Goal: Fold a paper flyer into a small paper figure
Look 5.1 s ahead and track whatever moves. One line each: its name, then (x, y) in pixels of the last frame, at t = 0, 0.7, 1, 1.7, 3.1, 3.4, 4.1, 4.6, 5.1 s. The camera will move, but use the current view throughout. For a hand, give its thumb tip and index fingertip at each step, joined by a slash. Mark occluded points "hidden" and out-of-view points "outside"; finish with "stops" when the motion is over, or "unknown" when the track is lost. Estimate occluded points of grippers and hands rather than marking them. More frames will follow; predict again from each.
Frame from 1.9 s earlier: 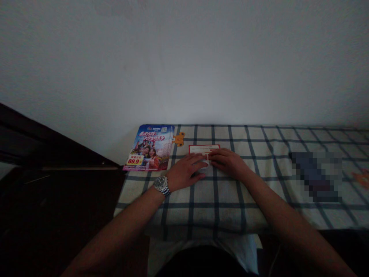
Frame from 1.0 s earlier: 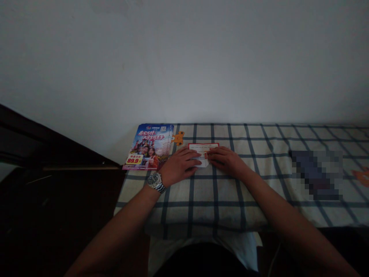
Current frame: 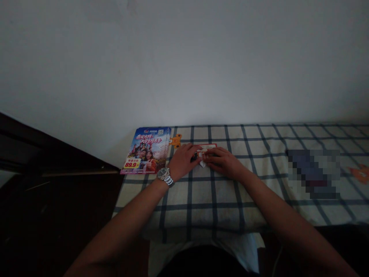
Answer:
left hand: (201, 159)/(202, 150) (202, 161)/(201, 157) (201, 164)/(204, 156) (202, 168)/(206, 157) stops
right hand: (209, 165)/(203, 161) (209, 164)/(204, 161) (211, 163)/(205, 160) (211, 162)/(204, 156) (211, 161)/(206, 156) stops

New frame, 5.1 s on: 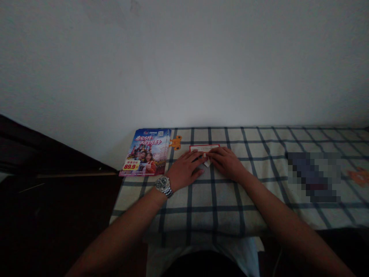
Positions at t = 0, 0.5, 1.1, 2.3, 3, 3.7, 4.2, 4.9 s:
left hand: (203, 171)/(208, 159) (203, 172)/(208, 160) (202, 173)/(207, 163) (201, 176)/(207, 167) (199, 176)/(207, 168) (200, 176)/(208, 170) (200, 177)/(207, 167) (198, 169)/(206, 165)

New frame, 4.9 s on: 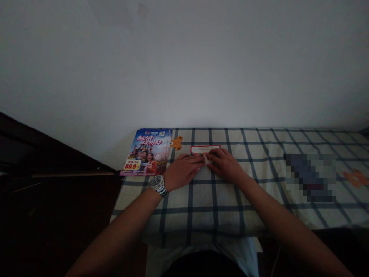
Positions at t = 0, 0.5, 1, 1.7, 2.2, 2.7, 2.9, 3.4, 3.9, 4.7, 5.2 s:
left hand: (198, 169)/(206, 165) (197, 167)/(204, 164) (189, 161)/(197, 156) (187, 159)/(195, 154) (201, 171)/(208, 164) (202, 172)/(208, 164) (202, 172)/(208, 163) (204, 173)/(209, 164) (204, 174)/(208, 164) (203, 173)/(210, 164) (203, 170)/(207, 162)

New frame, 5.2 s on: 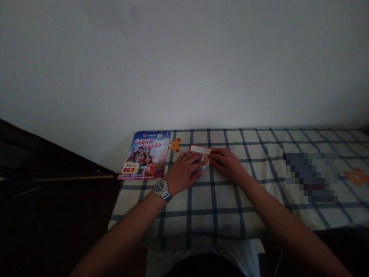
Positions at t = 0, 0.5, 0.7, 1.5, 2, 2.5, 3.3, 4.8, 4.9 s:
left hand: (202, 172)/(206, 164) (202, 171)/(204, 160) (202, 171)/(204, 160) (203, 172)/(204, 161) (200, 167)/(201, 157) (199, 167)/(200, 158) (201, 169)/(202, 155) (202, 171)/(205, 160) (202, 171)/(205, 160)
right hand: (211, 162)/(207, 157) (211, 162)/(207, 159) (211, 162)/(206, 159) (211, 163)/(205, 156) (209, 166)/(205, 162) (209, 168)/(204, 163) (208, 168)/(203, 165) (206, 151)/(205, 152) (206, 150)/(205, 151)

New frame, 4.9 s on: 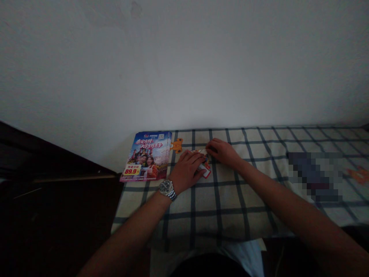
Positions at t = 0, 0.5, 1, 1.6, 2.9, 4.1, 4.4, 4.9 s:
left hand: (205, 171)/(207, 160) (205, 170)/(208, 160) (204, 170)/(207, 160) (205, 170)/(207, 160) (205, 170)/(207, 159) (200, 164)/(204, 157) (200, 162)/(202, 152) (198, 163)/(197, 162)
right hand: (208, 150)/(207, 151) (208, 154)/(208, 154) (210, 164)/(205, 156) (210, 162)/(206, 156) (210, 166)/(205, 156) (210, 165)/(202, 159) stops

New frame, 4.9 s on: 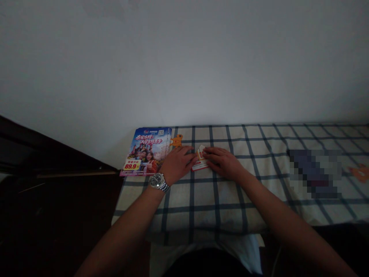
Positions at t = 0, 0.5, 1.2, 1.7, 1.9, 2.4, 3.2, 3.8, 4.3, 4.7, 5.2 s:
folded paper flyer: (201, 160) (202, 159) (203, 158) (204, 159) (204, 159) (204, 159) (203, 159) (206, 161) (208, 158) stops
left hand: (197, 160)/(197, 158) (200, 167)/(202, 158) (201, 166)/(203, 160) (202, 167)/(204, 160) (201, 163)/(203, 160) (199, 159)/(202, 154) (201, 162)/(206, 157) (204, 169)/(208, 161) (206, 167)/(207, 159) (204, 167)/(206, 159) (201, 165)/(204, 158)

